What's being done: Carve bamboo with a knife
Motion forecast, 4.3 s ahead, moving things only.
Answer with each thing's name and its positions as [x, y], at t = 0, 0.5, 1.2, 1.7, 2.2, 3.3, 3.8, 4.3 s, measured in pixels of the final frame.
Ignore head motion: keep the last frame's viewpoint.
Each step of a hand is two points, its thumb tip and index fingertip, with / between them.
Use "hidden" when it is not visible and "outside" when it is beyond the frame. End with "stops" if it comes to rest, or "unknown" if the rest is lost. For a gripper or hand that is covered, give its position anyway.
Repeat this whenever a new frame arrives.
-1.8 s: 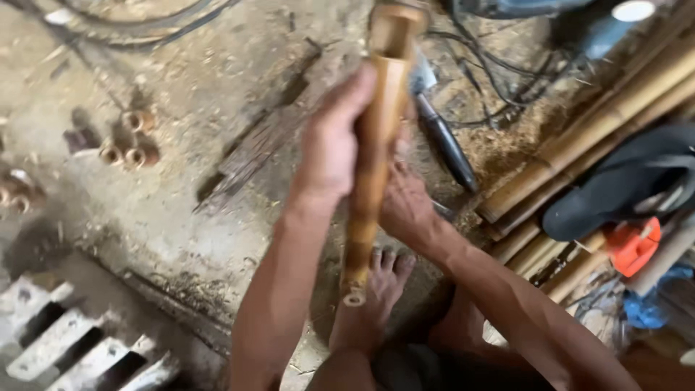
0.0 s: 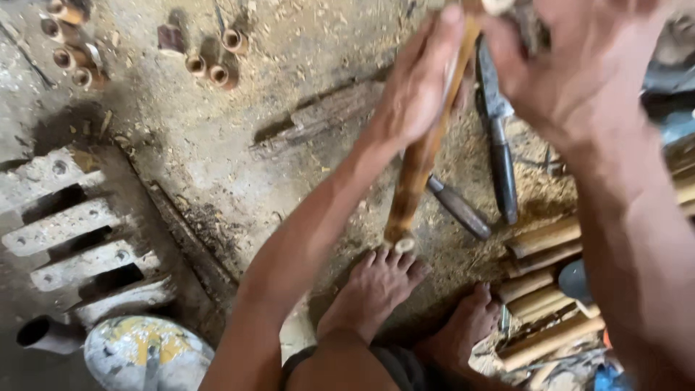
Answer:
long bamboo tube with a side hole: [430, 136] [409, 101] [417, 62] [417, 63] [422, 74] [440, 92] [439, 118] [435, 144]
left hand: [441, 25]/[478, 56] [404, 13]/[434, 60] outside outside outside [486, 16]/outside [502, 2]/[499, 9] [488, 4]/[501, 20]

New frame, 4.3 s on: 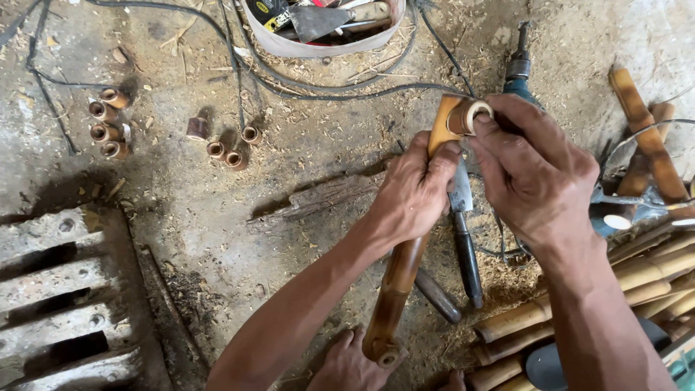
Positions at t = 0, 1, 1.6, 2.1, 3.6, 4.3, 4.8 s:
long bamboo tube with a side hole: [414, 234] [412, 225] [412, 226] [399, 237] [383, 242] [331, 254] [294, 270]
short bamboo socket piece: [470, 117] [472, 147] [471, 155] [459, 142] [443, 147] [423, 222] [415, 233]
small carving knife with brown handle: [428, 287] [428, 287] [428, 287] [428, 287] [428, 287] [428, 287] [404, 263]
left hand: [447, 148]/[455, 156] [446, 165]/[447, 158] [446, 173]/[444, 163] [438, 163]/[441, 169] [424, 167]/[430, 185] [370, 221]/[353, 219] [344, 233]/[319, 226]
right hand: [473, 131]/[484, 133] [474, 157]/[485, 157] [471, 166]/[482, 164] [460, 155]/[470, 150] [442, 161]/[455, 156] [422, 232]/[424, 214] [398, 268]/[393, 242]

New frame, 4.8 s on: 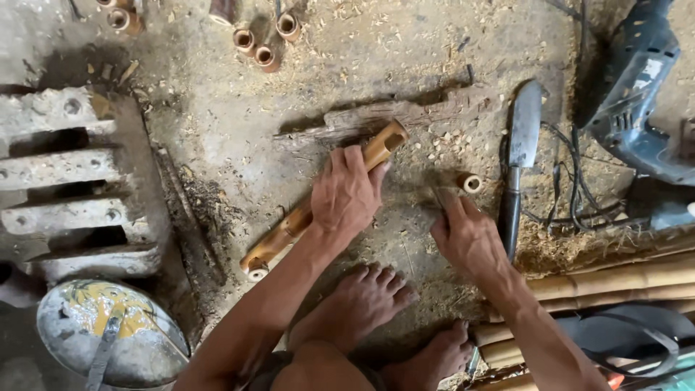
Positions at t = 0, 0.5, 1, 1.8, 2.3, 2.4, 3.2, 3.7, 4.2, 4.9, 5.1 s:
long bamboo tube with a side hole: [320, 201] [301, 205] [298, 202] [296, 200] [293, 197] stops
small carving knife with brown handle: [451, 217] [409, 201] [401, 174] [394, 173] [390, 158] [389, 153] [394, 171] [414, 179] [399, 190] [405, 199] [397, 204]
left hand: [383, 169]/[355, 156] [371, 162]/[329, 165] [371, 161]/[327, 164] [367, 157]/[329, 166] [368, 156]/[326, 166] [370, 155]/[327, 167] [360, 151]/[325, 165] [360, 155]/[325, 165] [357, 155]/[328, 166] stops
right hand: [436, 219]/[437, 189] [403, 190]/[389, 164] [392, 171]/[383, 161] [372, 171]/[362, 153] [395, 174]/[378, 157] [398, 172]/[382, 161] [369, 166]/[363, 158] [378, 171]/[370, 165] [361, 171]/[371, 178] [362, 174]/[374, 182] [357, 160]/[367, 185]

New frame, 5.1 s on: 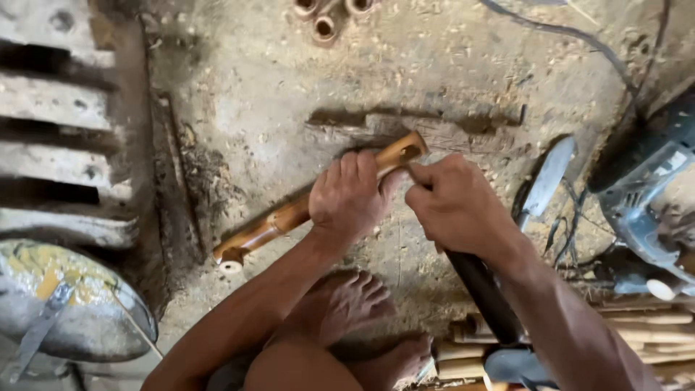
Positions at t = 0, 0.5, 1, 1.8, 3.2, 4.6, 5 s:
long bamboo tube with a side hole: [319, 198] [323, 192] [330, 197] [495, 223] [356, 217] [357, 236] [357, 236]
short bamboo socket piece: hidden hidden [503, 221] [644, 240] [503, 217] [540, 151] [530, 142]
small carving knife with brown handle: [462, 255] [448, 234] [431, 233] [417, 240] stops
large broad knife with black handle: [531, 212] [531, 212] [531, 212] [531, 212] [531, 212] [516, 184] [528, 171]
left hand: [403, 170]/[366, 170] [411, 179]/[368, 165] [411, 176]/[376, 162] [557, 234]/[561, 175] [398, 217]/[383, 201] [532, 159]/[531, 147] [517, 148]/[526, 141]
right hand: [411, 181]/[410, 208] [415, 191]/[418, 212] [433, 227]/[435, 206] [615, 254]/[658, 232] [488, 225]/[494, 212] [527, 190]/[523, 199] [537, 180]/[532, 185]

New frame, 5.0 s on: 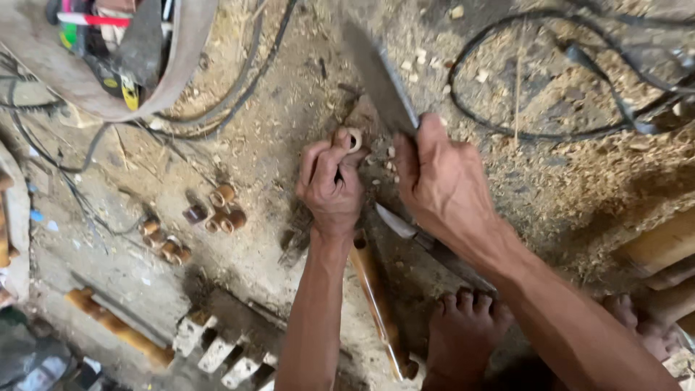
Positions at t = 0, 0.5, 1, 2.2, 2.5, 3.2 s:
large broad knife with black handle: [413, 125] [413, 114] [417, 121] [386, 137] [395, 136] [385, 140]
left hand: [360, 146]/[350, 142] [349, 136]/[354, 142] [350, 146]/[350, 159] [341, 150]/[349, 152] [343, 119]/[345, 127] [349, 148]/[348, 146]
right hand: [409, 138]/[415, 145] [412, 133]/[417, 144] [414, 139]/[419, 153] [395, 154]/[399, 166] [392, 124]/[391, 138] [395, 155]/[398, 161]

